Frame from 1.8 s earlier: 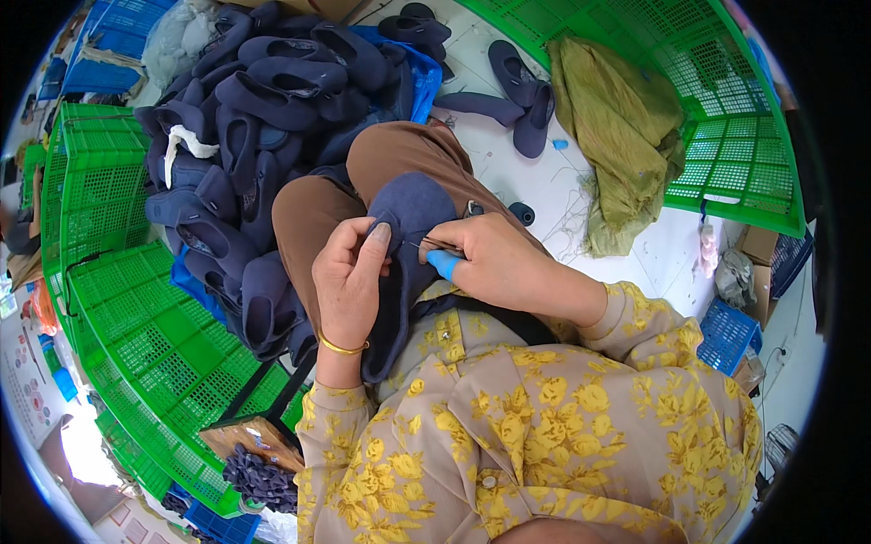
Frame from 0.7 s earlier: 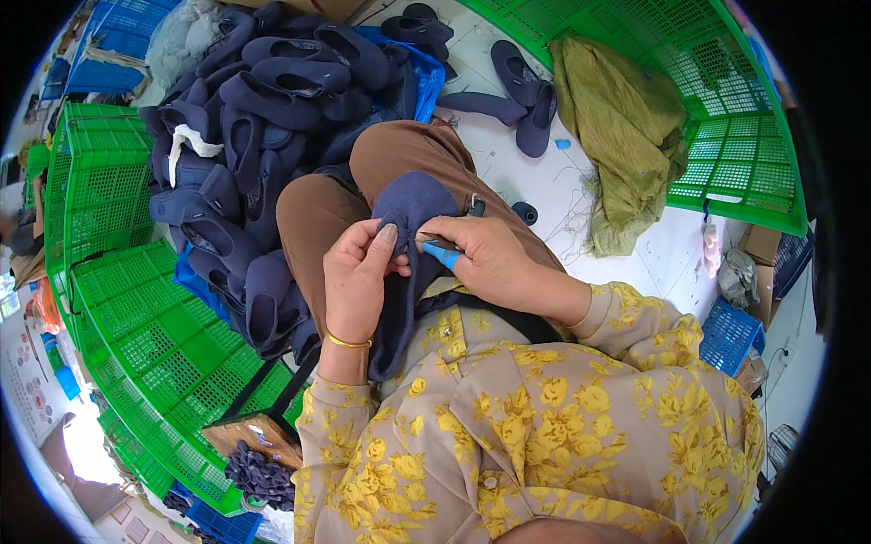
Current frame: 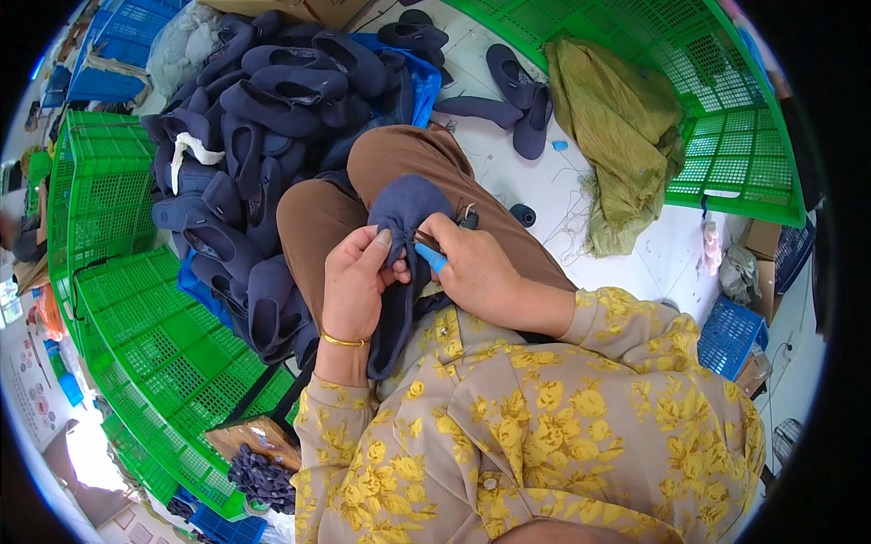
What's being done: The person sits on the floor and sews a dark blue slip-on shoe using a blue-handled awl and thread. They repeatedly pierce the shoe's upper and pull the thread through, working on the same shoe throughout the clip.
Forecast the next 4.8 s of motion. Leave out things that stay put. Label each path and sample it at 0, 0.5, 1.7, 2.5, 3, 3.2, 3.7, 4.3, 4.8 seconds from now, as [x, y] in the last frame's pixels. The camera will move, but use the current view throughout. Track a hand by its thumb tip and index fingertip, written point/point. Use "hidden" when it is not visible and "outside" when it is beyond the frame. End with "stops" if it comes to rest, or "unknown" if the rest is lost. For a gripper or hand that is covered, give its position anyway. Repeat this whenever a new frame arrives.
black thread snips: [448, 235] [438, 225] [472, 164] [796, 401] [489, 228] [439, 227] [490, 155] [605, 163] [784, 175]
left hand: [385, 232]/[396, 237] [392, 235]/[401, 232] [389, 222]/[391, 231] [399, 230]/[391, 235] [398, 266]/[398, 265] [393, 266]/[393, 262] [372, 253]/[379, 251] [399, 237]/[369, 258] [415, 237]/[401, 253]
right hand: [441, 253]/[429, 238] [418, 241]/[413, 223] [436, 175]/[427, 175] unknown

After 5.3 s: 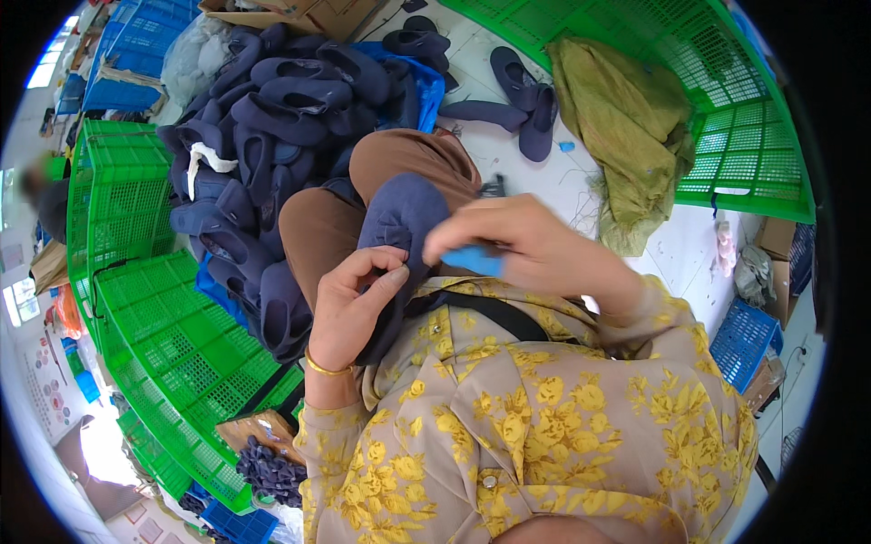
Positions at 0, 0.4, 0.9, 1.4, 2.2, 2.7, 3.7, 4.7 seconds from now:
black thread snips: [487, 224] [446, 222] [437, 229] [584, 144] [734, 136] [434, 227] [458, 207] [487, 147]
sewing needle with dark thread: hidden [407, 260] hidden hidden [739, 92] hidden hidden hidden
left hand: [402, 273]/[403, 266] [401, 264]/[407, 259] [402, 256]/[406, 256] [396, 256]/[393, 257] [396, 245]/[395, 240] [383, 242]/[385, 246] [378, 325]/[369, 310] [260, 304]/[257, 299]
right hand: [472, 267]/[441, 261] [453, 254]/[413, 254] [411, 247]/[405, 241] [580, 119]/[575, 119] [744, 106]/[733, 92] [441, 256]/[443, 241] [436, 233]/[432, 218] [460, 156]/[458, 152]

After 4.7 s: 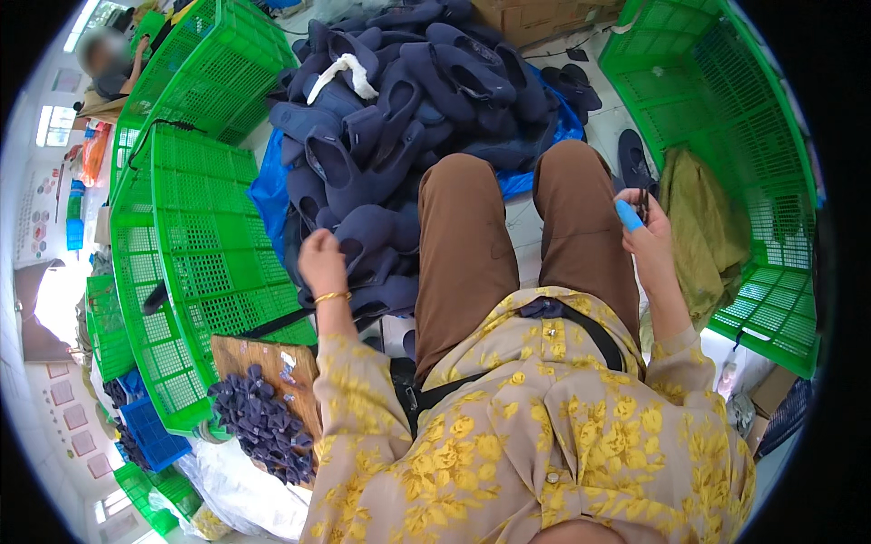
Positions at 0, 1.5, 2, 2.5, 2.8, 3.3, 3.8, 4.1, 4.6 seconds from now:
navy slip-on shoe: [359, 237] [527, 241] stops
navy fabric bow with silver center: [542, 309] [542, 314] [551, 295] [550, 311] [552, 318] [552, 327] [549, 343] [546, 352] [541, 351]
black thread snips: [642, 208] [614, 291] [602, 294] [605, 308] [605, 314] [603, 321] [594, 332] [594, 343] [588, 346]
sewing needle with dark thread: hidden hidden hidden hidden hidden [562, 327] [556, 339] [555, 352] [550, 350]
left hand: [332, 236]/[329, 230] [524, 313]/[528, 300] [547, 308]/[540, 285] [536, 320]/[535, 301] [537, 325]/[535, 311] [528, 333]/[536, 322] [535, 341]/[540, 332] [540, 350]/[544, 338] [536, 347]/[542, 339]
right hand: [619, 203]/[619, 200] [586, 301]/[587, 290] [566, 311]/[569, 293] [597, 320]/[580, 303] [598, 335]/[577, 317] [596, 341]/[577, 331] [595, 354]/[579, 348] [588, 361]/[564, 350] [582, 364]/[564, 353]

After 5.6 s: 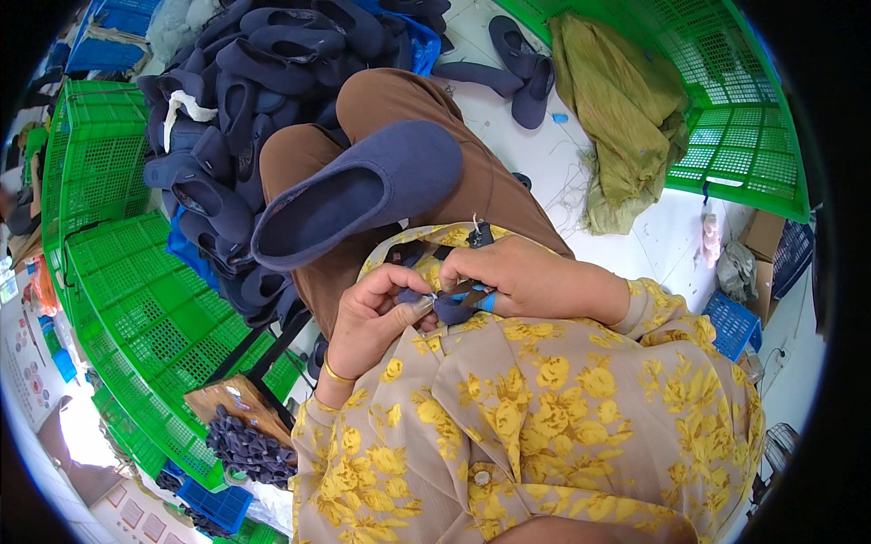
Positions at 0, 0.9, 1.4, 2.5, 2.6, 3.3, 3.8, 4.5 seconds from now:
navy fabric bow with silver center: [433, 299] [409, 280] [410, 279] [406, 261] [425, 259] [417, 171] [413, 194] [409, 199]
black thread snips: [475, 269] [456, 250] [454, 256] [768, 105] [774, 119] [461, 172] [450, 187] [440, 195]
left hand: [423, 302]/[423, 287] [404, 281]/[403, 265] [412, 277]/[411, 265] [397, 272]/[399, 260] [404, 268]/[406, 256] [367, 193]/[382, 198] [386, 212]/[397, 210] [404, 193]/[402, 210]
right hand: [473, 298]/[447, 283] [444, 271]/[417, 260] [445, 273]/[427, 266] [767, 76]/[755, 52] unknown

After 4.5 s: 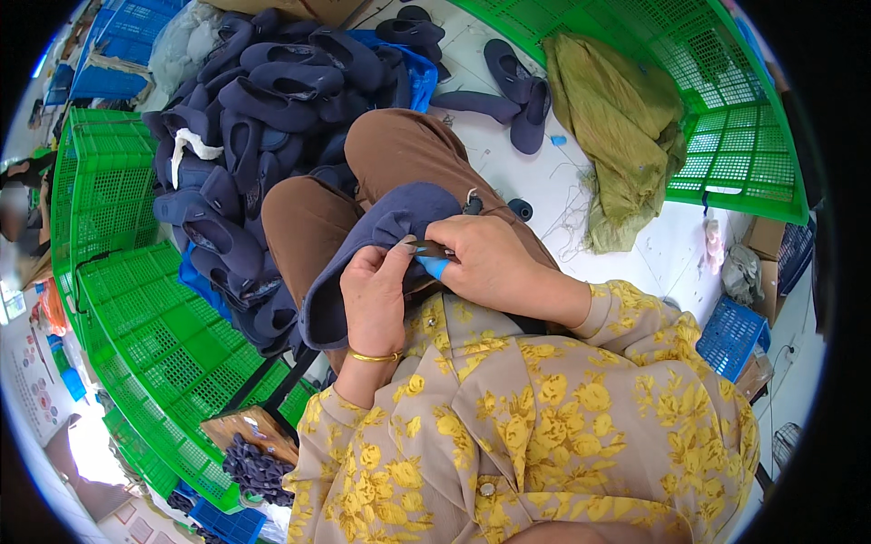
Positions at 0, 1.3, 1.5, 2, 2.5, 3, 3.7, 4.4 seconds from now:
navy slip-on shoe: [373, 249] [375, 247] [373, 247] [375, 244] [379, 249] [379, 254] [393, 263] [386, 262]
navy fabric bow with silver center: [412, 245] [398, 261] [394, 261] [394, 263] [408, 267] [409, 269] [411, 283] [409, 282]
black thread snips: [441, 239] [448, 258] [446, 258] [445, 260] [446, 245] [494, 148] [539, 198] [460, 270]
sewing needle with dark thread: hidden [410, 260] [407, 259] [407, 261] hidden hidden [488, 215] [422, 279]
left hand: [407, 240]/[405, 255] [386, 266]/[389, 268] [385, 271]/[394, 251] [383, 270]/[395, 246] [401, 276]/[408, 254] [403, 278]/[408, 263] [401, 286]/[413, 270] [394, 290]/[407, 272]
right hand: [438, 258]/[445, 255] [437, 275]/[424, 262] [433, 271]/[421, 259] [427, 274]/[422, 260] [424, 255]/[419, 232] [453, 157]/[445, 152] [514, 207]/[499, 194] [469, 293]/[432, 275]

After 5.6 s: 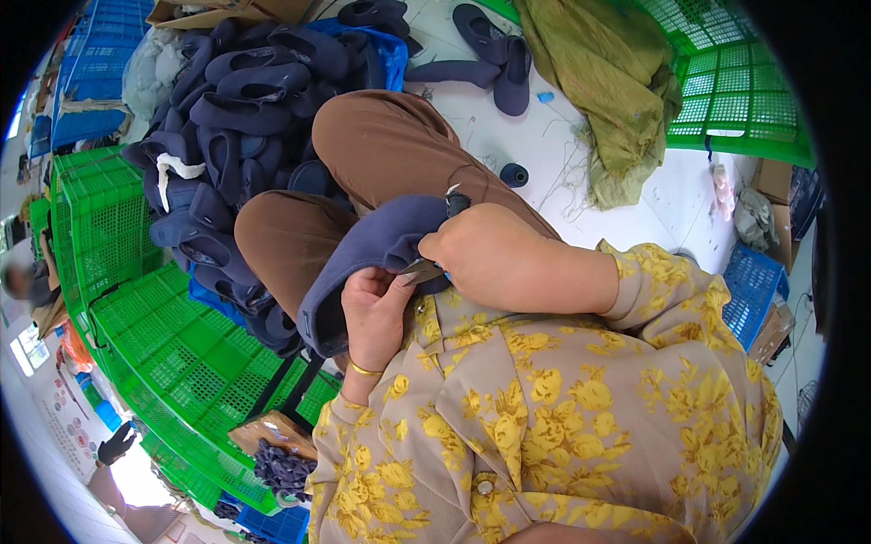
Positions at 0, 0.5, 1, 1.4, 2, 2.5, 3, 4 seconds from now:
navy slip-on shoe: [367, 256] [366, 248] [367, 252] [363, 252] [361, 256] [360, 254] [357, 260] [295, 275]
navy fabric bow with silver center: [406, 265] [414, 257] [419, 249] [415, 246] [412, 251] hidden hidden hidden
black thread snips: [434, 249] [436, 234] [444, 215] [441, 214] [417, 215] [404, 239] [391, 267] outside
left hand: [410, 274]/[404, 267] [404, 264]/[407, 262] [399, 254]/[413, 251] [402, 250]/[414, 244] [403, 251]/[412, 247] [406, 257]/[410, 241] [407, 261]/[411, 249] [359, 340]/[337, 324]
right hand: [457, 267]/[448, 259] [454, 251]/[437, 244] [460, 224]/[422, 231] [433, 239]/[431, 222] [407, 238]/[394, 207] [425, 252]/[406, 250] [395, 271]/[379, 275] outside

